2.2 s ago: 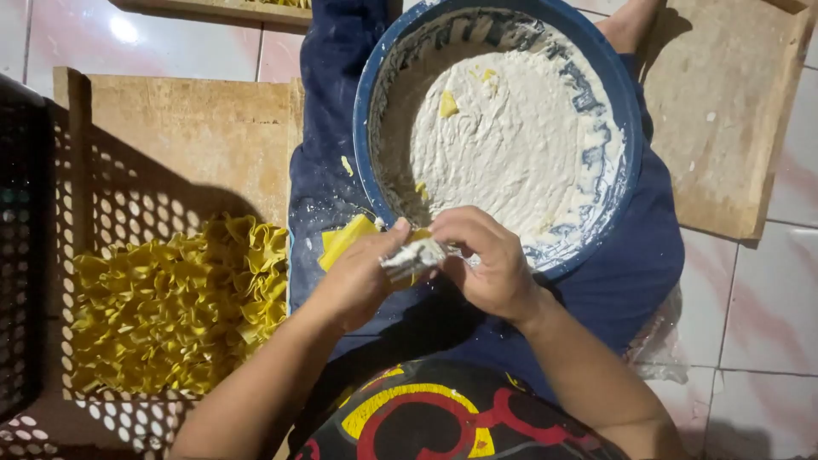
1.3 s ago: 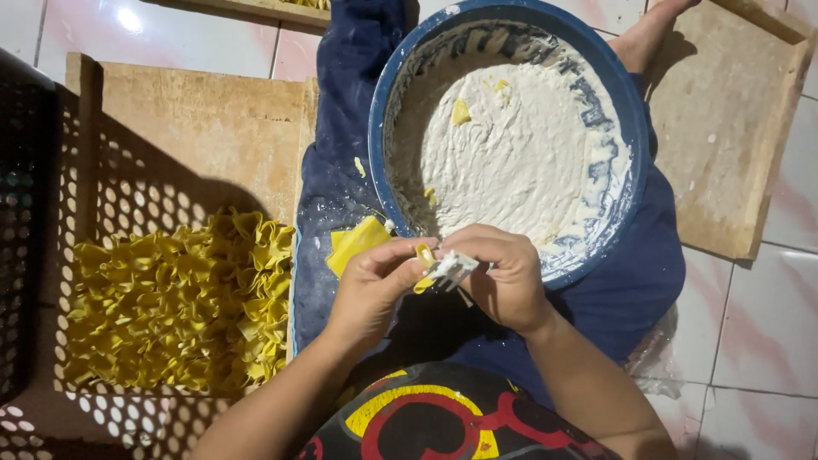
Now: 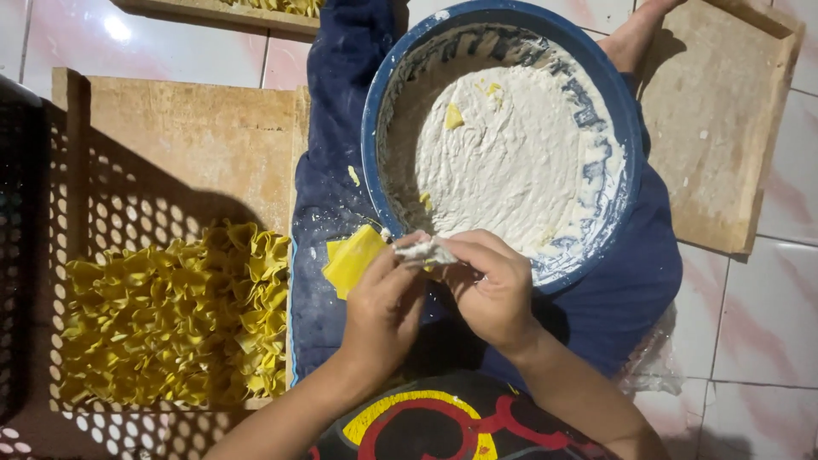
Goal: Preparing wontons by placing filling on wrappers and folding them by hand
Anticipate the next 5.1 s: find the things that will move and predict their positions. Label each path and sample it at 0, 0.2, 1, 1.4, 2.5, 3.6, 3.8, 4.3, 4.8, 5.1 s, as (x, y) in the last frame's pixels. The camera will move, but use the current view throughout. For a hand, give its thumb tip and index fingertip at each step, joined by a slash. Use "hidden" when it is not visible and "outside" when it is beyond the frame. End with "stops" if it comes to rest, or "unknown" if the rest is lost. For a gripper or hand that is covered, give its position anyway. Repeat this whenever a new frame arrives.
metal fork: (432, 253) (419, 263) (486, 219) (461, 221) (457, 236) (449, 241) (447, 241) (433, 226) (441, 234) (436, 246)
yellow wonton wrapper: (354, 259) (354, 259) (354, 259) (372, 254) (376, 218) (350, 206) (346, 210) (370, 214) (362, 216) (350, 219)
left hand: (427, 276)/(438, 257) (424, 276)/(428, 259) (204, 228)/(211, 228) (376, 308)/(381, 301) (354, 200)/(360, 215) (288, 200)/(321, 183) (286, 199)/(316, 192) (328, 210)/(362, 186) (319, 209)/(349, 204) (311, 193)/(351, 196)
right hand: (426, 258)/(431, 242) (433, 261)/(420, 252) (492, 242)/(494, 230) (485, 230)/(475, 231) (480, 253)/(473, 240) (473, 251)/(466, 252) (465, 240)/(454, 243) (459, 249)/(453, 234) (464, 251)/(456, 242) (468, 257)/(459, 253)

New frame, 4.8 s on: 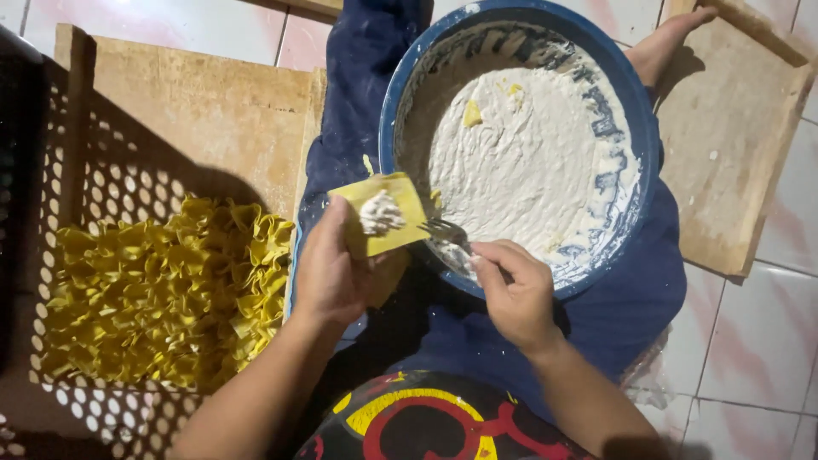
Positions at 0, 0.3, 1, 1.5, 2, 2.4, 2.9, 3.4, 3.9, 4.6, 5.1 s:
metal fork: (454, 238) (446, 249) (440, 251) (468, 267) (480, 201) (474, 225) (439, 233) (467, 201) (474, 220) (455, 219) (447, 212)
yellow wonton wrapper: (381, 215) (377, 218) (398, 259) (424, 242) (430, 242) (445, 237) (418, 248) (165, 187) hidden hidden hidden
yellow wonton wrapper: (387, 277) (387, 277) (387, 277) (387, 277) (387, 277) (387, 277) (387, 277) (387, 277) (387, 277) (375, 261) (333, 253)
left hand: (333, 203)/(362, 199) (329, 186)/(369, 192) (396, 212)/(427, 214) (436, 259)/(435, 229) (432, 251)/(433, 229) (449, 253)/(459, 224) (421, 260)/(419, 243) (168, 194)/(155, 195) (232, 222)/(237, 220) (374, 307)/(377, 306) (269, 232)/(297, 227)
right hand: (476, 257)/(469, 247) (478, 263)/(469, 258) (419, 245)/(420, 244) (452, 252)/(447, 249) (471, 230)/(464, 231) (450, 251)/(460, 224) (474, 251)/(445, 234) (466, 219)/(456, 216) (497, 221)/(486, 215) (480, 230)/(469, 236) (470, 226)/(459, 220)

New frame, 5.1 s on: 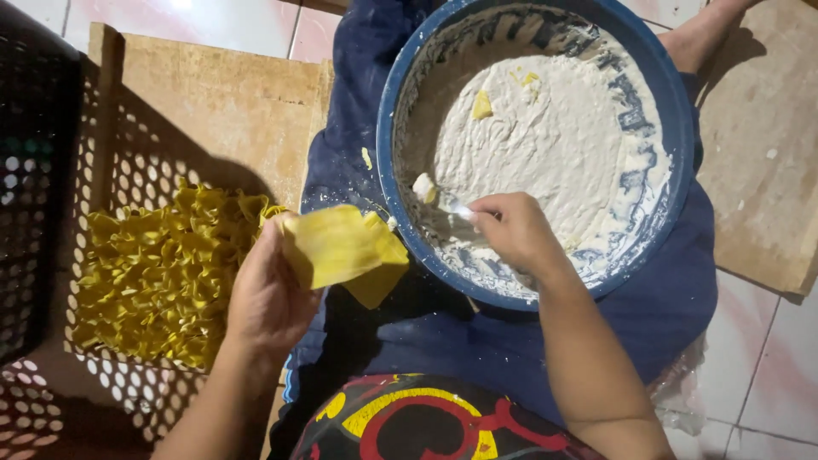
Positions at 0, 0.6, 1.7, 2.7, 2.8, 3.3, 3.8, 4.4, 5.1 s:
metal fork: (454, 207) (444, 209) (457, 213) (439, 211) (419, 217) (420, 234) (417, 258) (420, 265) (467, 240)
yellow wonton wrapper: (331, 245) (344, 224) (330, 209) (333, 211) (352, 215) (385, 223) (394, 251) (417, 234) (443, 233)
left hand: (268, 223)/(297, 218) (303, 204)/(329, 184) (272, 190)/(306, 180) (290, 182)/(326, 190) (308, 185)/(352, 178) (340, 182)/(390, 181) (393, 197)/(434, 216) (421, 243)/(428, 225) (440, 246)/(440, 227)
right hand: (477, 222)/(467, 216) (467, 222)/(456, 218) (477, 217)/(466, 220) (469, 232)/(455, 219) (457, 244)/(443, 228) (419, 249)/(422, 218) (426, 239)/(416, 233) (438, 237)/(416, 237) (436, 256)/(455, 221)

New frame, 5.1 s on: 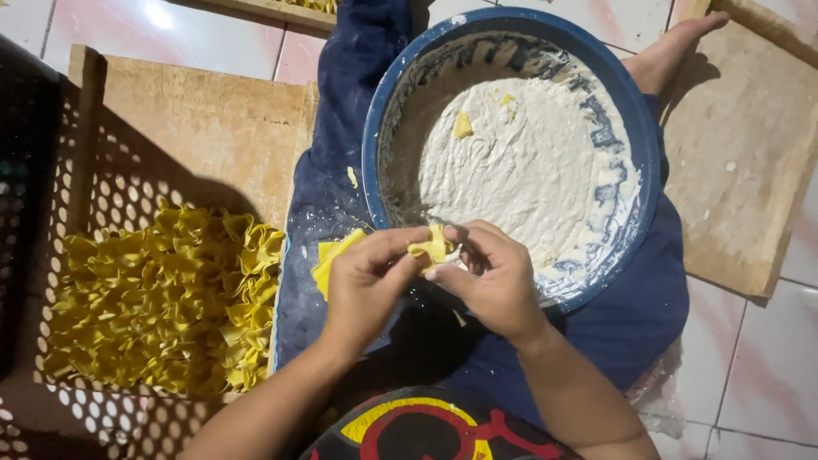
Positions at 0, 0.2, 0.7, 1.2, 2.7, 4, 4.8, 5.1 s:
metal fork: (454, 253) (431, 246) (452, 230) (474, 229) (447, 227) (404, 227) (460, 237) (461, 259)
yellow wonton wrapper: (431, 247) (434, 258) (290, 230) hidden hidden hidden hidden hidden
yellow wonton wrapper: (335, 258) (335, 258) (335, 258) (335, 258) (330, 259) (375, 227) (436, 259) (438, 266)
left hand: (428, 260)/(428, 241) (422, 270)/(429, 248) (295, 245)/(290, 220) (152, 197)/(141, 190) (280, 246)/(295, 254) (327, 210)/(355, 212) (412, 212)/(442, 231) (430, 215)/(444, 233)
right hand: (424, 269)/(442, 235) (425, 255)/(430, 243) (456, 249)/(448, 243) (471, 253)/(467, 252) (462, 237)/(453, 251) (432, 240)/(422, 228) (453, 250)/(456, 222) (457, 254)/(456, 246)

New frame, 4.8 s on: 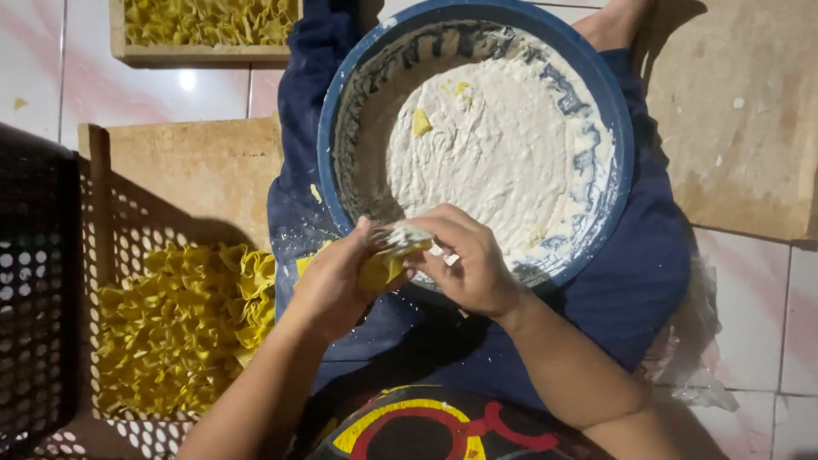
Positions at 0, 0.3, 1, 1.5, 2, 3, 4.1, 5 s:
metal fork: (406, 239) (411, 261) (423, 254) (437, 218) (434, 248) (444, 222) (423, 229) (421, 259)
yellow wonton wrapper: (383, 266) (382, 273) (385, 263) (405, 254) (393, 269) hidden hidden hidden
yellow wonton wrapper: (311, 263) (311, 263) (311, 263) (311, 263) (311, 263) (311, 263) (306, 266) (392, 240)
left hand: (360, 222)/(399, 234) (377, 222)/(404, 236) (386, 263)/(390, 244) (406, 262)/(402, 242) (379, 282)/(374, 261) (171, 266)/(171, 278) (275, 255)/(294, 259) (344, 222)/(391, 210)
right hand: (401, 253)/(400, 225) (406, 257)/(403, 249) (410, 254)/(409, 246) (408, 255)/(412, 242) (434, 248)/(428, 248) (461, 239)/(457, 227) (446, 245)/(436, 235) (427, 255)/(423, 241)

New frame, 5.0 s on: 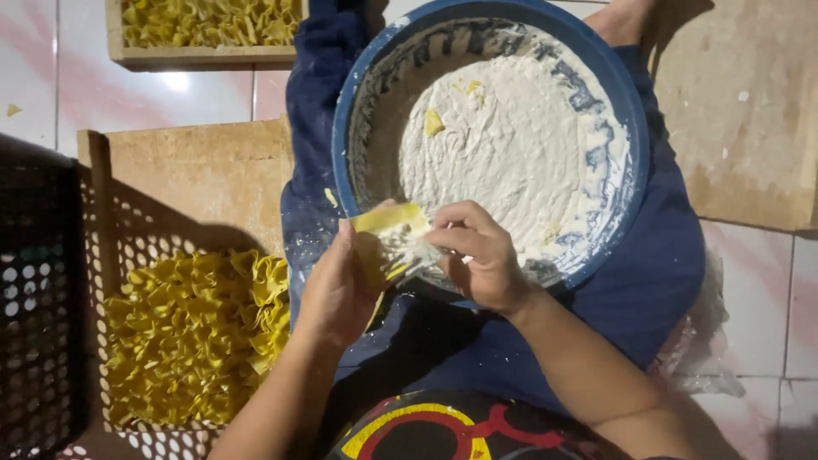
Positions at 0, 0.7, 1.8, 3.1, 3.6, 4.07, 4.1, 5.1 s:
metal fork: (419, 254) (452, 244) (449, 222) (453, 202) (439, 218) (427, 222) stops
yellow wonton wrapper: (387, 236) (412, 252) (435, 242) hidden hidden hidden hidden hidden
left hand: (340, 219)/(388, 205) (396, 250)/(415, 230) (428, 258)/(426, 229) (96, 280)/(99, 281) (246, 292)/(254, 294) (364, 344)/(368, 327) (362, 342)/(365, 326) (286, 276)/(301, 249)
right hand: (424, 249)/(421, 235) (441, 236)/(432, 236) (427, 265)/(436, 237) (456, 225)/(450, 215) (458, 224)/(457, 219) (449, 232)/(449, 236) (452, 231)/(452, 235) (433, 235)/(427, 238)

